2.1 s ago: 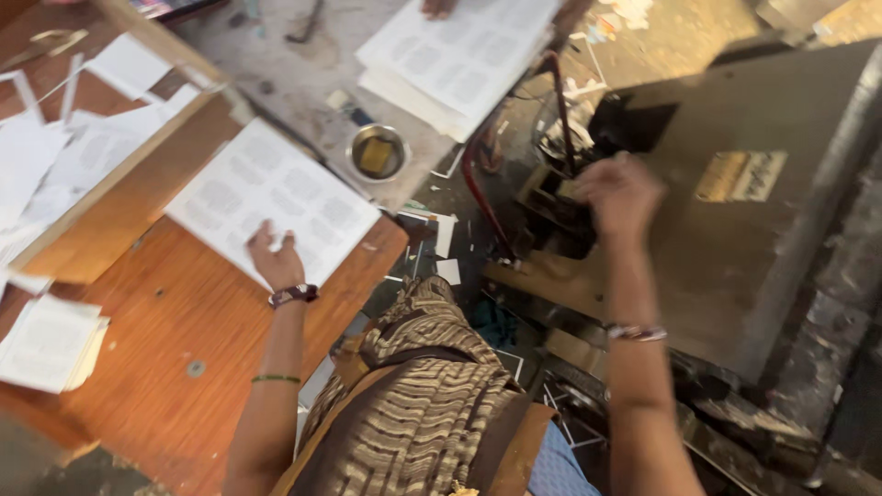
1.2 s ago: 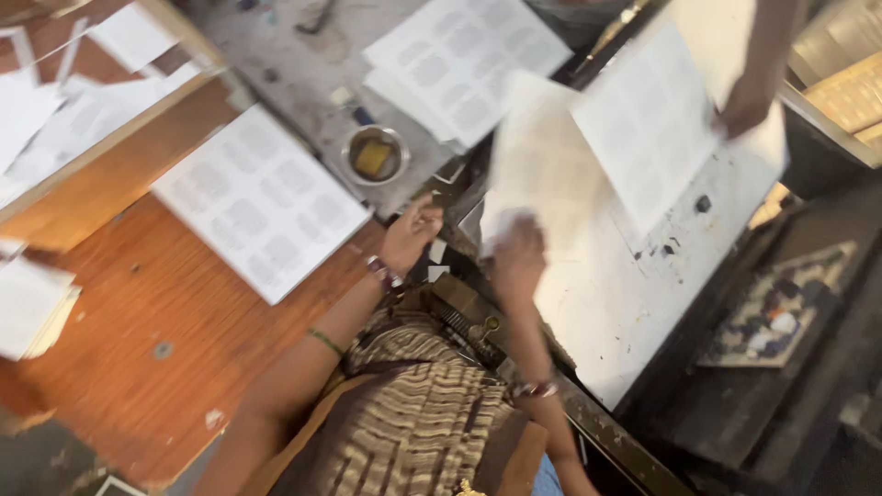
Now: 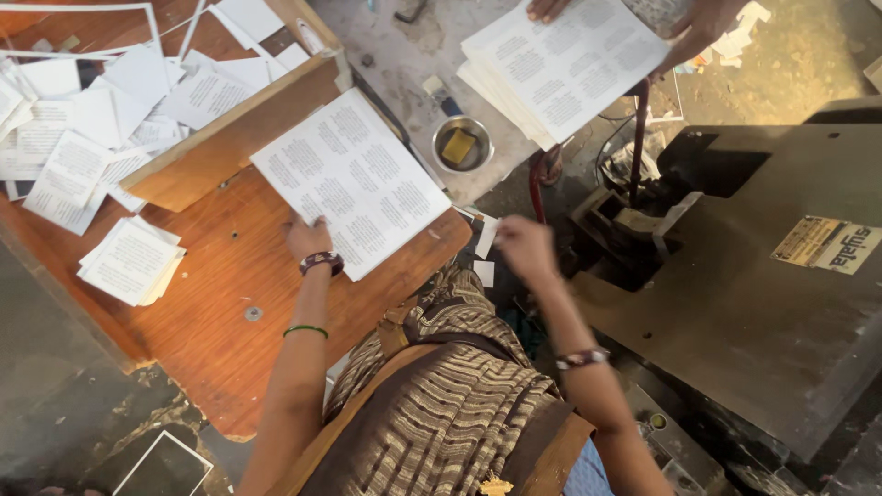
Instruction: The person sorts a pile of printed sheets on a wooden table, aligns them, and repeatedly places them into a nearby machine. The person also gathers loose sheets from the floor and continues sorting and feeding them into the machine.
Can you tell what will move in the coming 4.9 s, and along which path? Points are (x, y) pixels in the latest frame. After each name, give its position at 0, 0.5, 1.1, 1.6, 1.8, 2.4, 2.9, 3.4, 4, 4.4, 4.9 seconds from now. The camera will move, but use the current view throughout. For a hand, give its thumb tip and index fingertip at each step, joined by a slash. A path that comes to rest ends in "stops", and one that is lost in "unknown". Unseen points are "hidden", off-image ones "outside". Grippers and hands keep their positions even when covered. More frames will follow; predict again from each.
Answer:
printed paper sheet: hidden hidden (582, 171) (353, 183) (353, 182) (347, 181) (347, 181) (347, 181) hidden hidden hidden
printed paper sheet: (565, 58) (565, 58) (565, 58) hidden hidden hidden hidden (499, 161) (357, 180) stops
left hand: (318, 216)/(298, 201) (292, 212)/(283, 208) (496, 204)/(477, 176) (323, 193)/(309, 181) (322, 195)/(294, 177) (348, 192)/(328, 174) (429, 221)/(423, 203) (456, 187)/(435, 165) (323, 202)/(295, 184) (320, 211)/(304, 204) (303, 210)/(267, 202)
right hand: (501, 239)/(499, 230) (881, 281)/outside (528, 248)/(553, 221) (440, 275)/(442, 246) (446, 275)/(447, 249) (838, 247)/(815, 244) (822, 280)/(838, 275) (485, 254)/(501, 226) (420, 257)/(421, 234) (515, 232)/(511, 222) (857, 287)/(862, 286)

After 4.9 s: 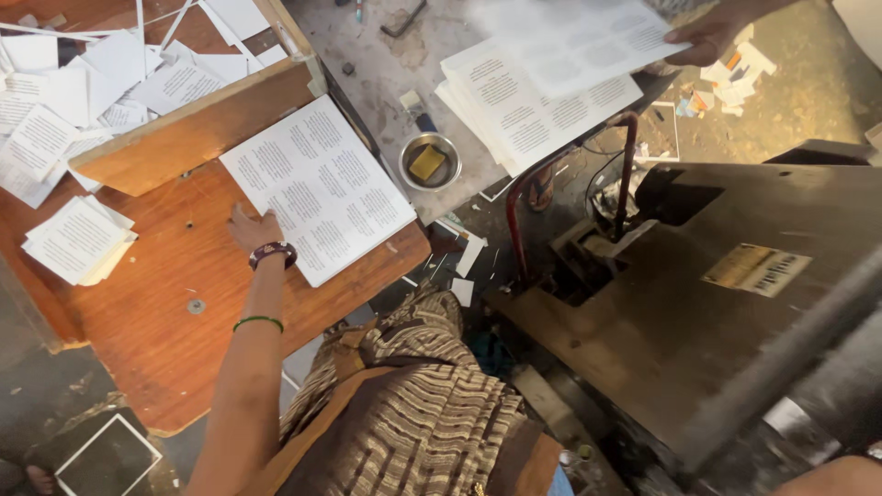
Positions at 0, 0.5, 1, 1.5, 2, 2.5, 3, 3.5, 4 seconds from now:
printed paper sheet: hidden (607, 274) (337, 176) (325, 186) (307, 186) (307, 186) (307, 186) hidden hidden
printed paper sheet: (579, 39) (579, 39) (579, 39) hidden hidden hidden (419, 177) (317, 185) (311, 188)
left hand: (271, 209)/(235, 197) (451, 217)/(445, 207) (317, 211)/(309, 196) (298, 208)/(279, 200) (299, 195)/(270, 182) (436, 228)/(436, 211) (379, 205)/(361, 192) (294, 213)/(279, 199) (436, 240)/(447, 220)
right hand: (817, 349)/(822, 348) (616, 270)/(637, 256) (411, 269)/(418, 246) (372, 246)/(376, 243) (690, 224)/(687, 216) (735, 320)/(751, 313) (416, 266)/(427, 238) (401, 182)/(423, 162) (431, 251)/(450, 222)

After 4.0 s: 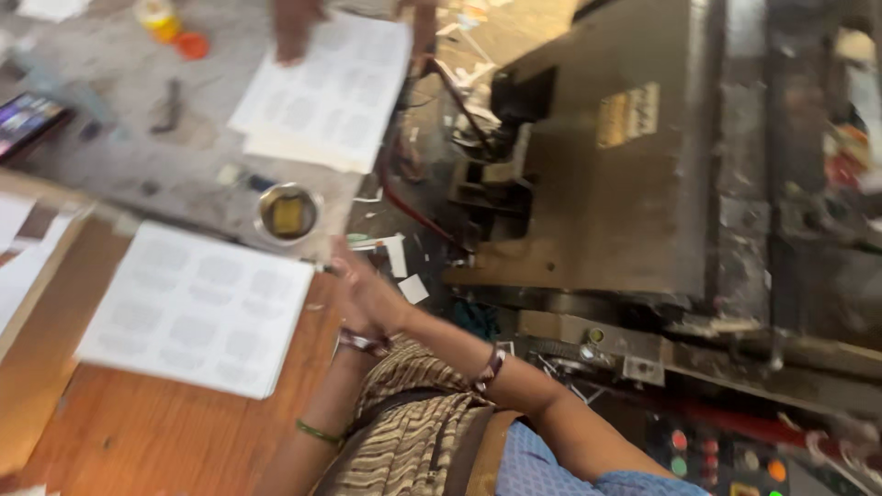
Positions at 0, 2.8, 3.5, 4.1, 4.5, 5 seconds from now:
printed paper sheet: (328, 90) hidden (264, 239) (201, 298) stops
left hand: (345, 265)/(343, 241) (304, 263)/(296, 252) (265, 289)/(247, 287) (191, 330)/(152, 332) (175, 340)/(136, 336) (296, 267)/(282, 255)
right hand: (345, 276)/(343, 241) (672, 131)/(674, 123) (344, 302)/(335, 271) (329, 318)/(316, 303) (423, 209)/(410, 209) unknown

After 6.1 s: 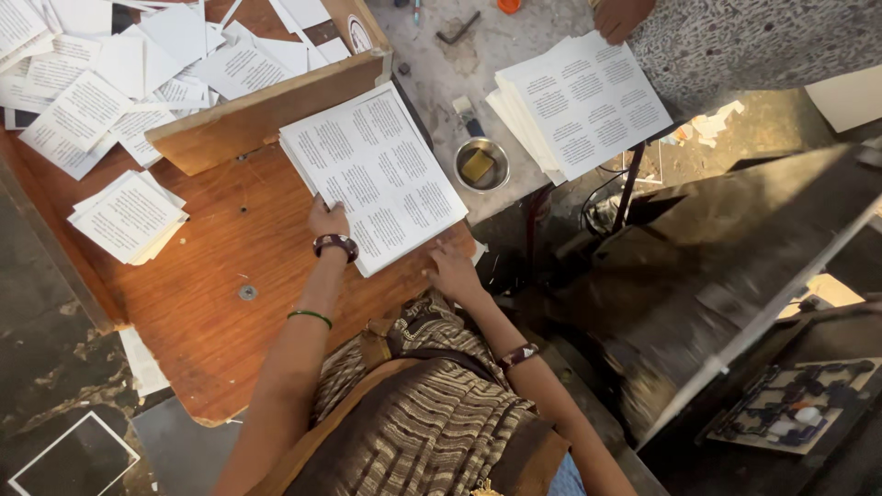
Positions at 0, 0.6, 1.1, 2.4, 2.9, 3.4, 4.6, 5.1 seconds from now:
printed paper sheet: (586, 102) (586, 102) (586, 102) hidden hidden hidden (370, 178) (350, 177)
left hand: (337, 196)/(328, 178) (326, 208)/(301, 192) (371, 208)/(360, 188) (337, 199)/(322, 180) (327, 203)/(282, 186) (391, 199)/(370, 171) (341, 206)/(309, 185) (325, 211)/(281, 192)
right hand: (425, 272)/(430, 248) (586, 256)/(582, 250) (824, 365)/(838, 367) (415, 264)/(420, 242) (630, 253)/(619, 251) (840, 361)/(839, 355) (416, 263)/(425, 250) (558, 269)/(548, 257)

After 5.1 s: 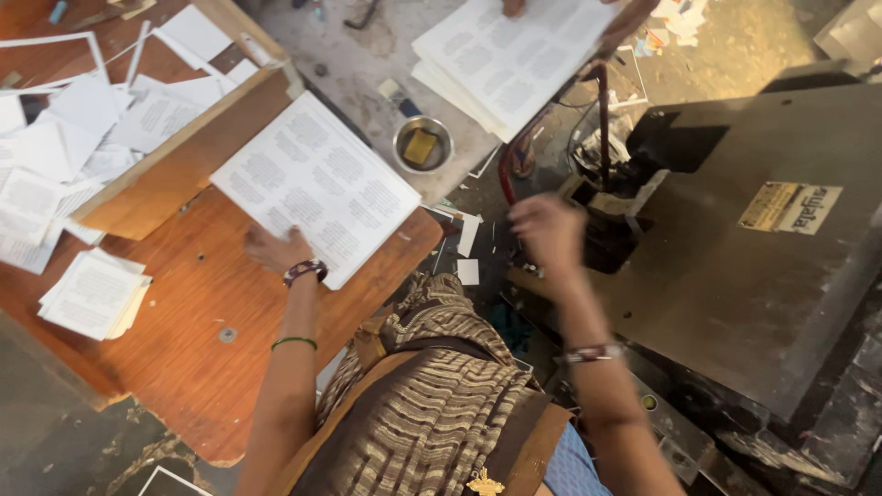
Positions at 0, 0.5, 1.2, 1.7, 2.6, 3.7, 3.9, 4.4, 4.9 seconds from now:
printed paper sheet: hidden hidden (404, 160) (324, 186) (310, 190) hidden hidden hidden hidden
printed paper sheet: (513, 52) (513, 52) (513, 52) hidden hidden (321, 188) stops
left hand: (295, 229)/(246, 223) (388, 219)/(375, 195) (367, 195)/(353, 187) (298, 218)/(272, 202) (403, 206)/(399, 190) (303, 215)/(289, 204) (304, 220)/(281, 208) (283, 217)/(241, 202) (433, 224)/(429, 206)
right hand: (533, 224)/(520, 215) (872, 240)/(880, 239) (438, 268)/(439, 240) (397, 259)/(393, 233) unknown

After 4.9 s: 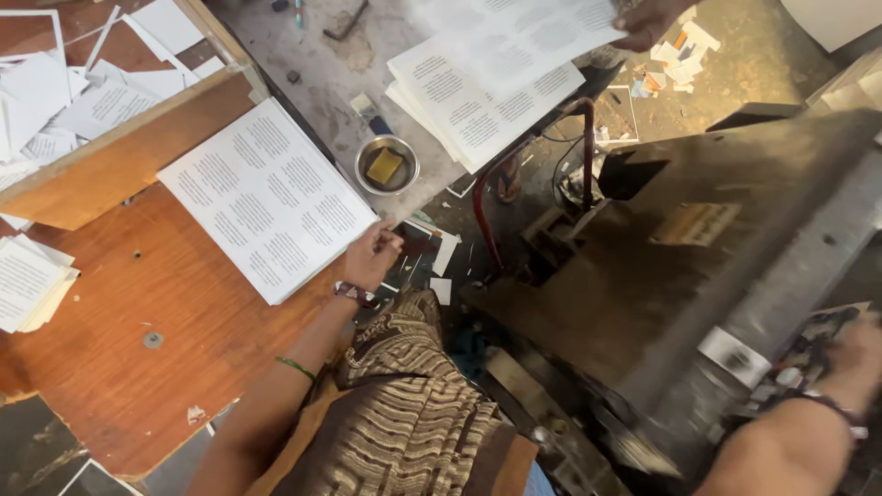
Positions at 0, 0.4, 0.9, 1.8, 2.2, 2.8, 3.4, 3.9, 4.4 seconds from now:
printed paper sheet: hidden (586, 260) (291, 179) (267, 198) (267, 198) (267, 198) hidden hidden hidden
printed paper sheet: (531, 30) (531, 30) (531, 30) hidden hidden (436, 176) (284, 193) (265, 198) (265, 198)
left hand: (393, 244)/(392, 225) (446, 230)/(446, 209) (265, 219)/(252, 200) (339, 223)/(331, 202) (407, 253)/(408, 238) (391, 211)/(377, 186) (256, 222)/(244, 206) (289, 220)/(276, 201) (454, 285)/(465, 269)
right hand: (852, 316)/(849, 313) (610, 255)/(628, 244) (370, 278)/(371, 253) (667, 229)/(660, 229) unknown

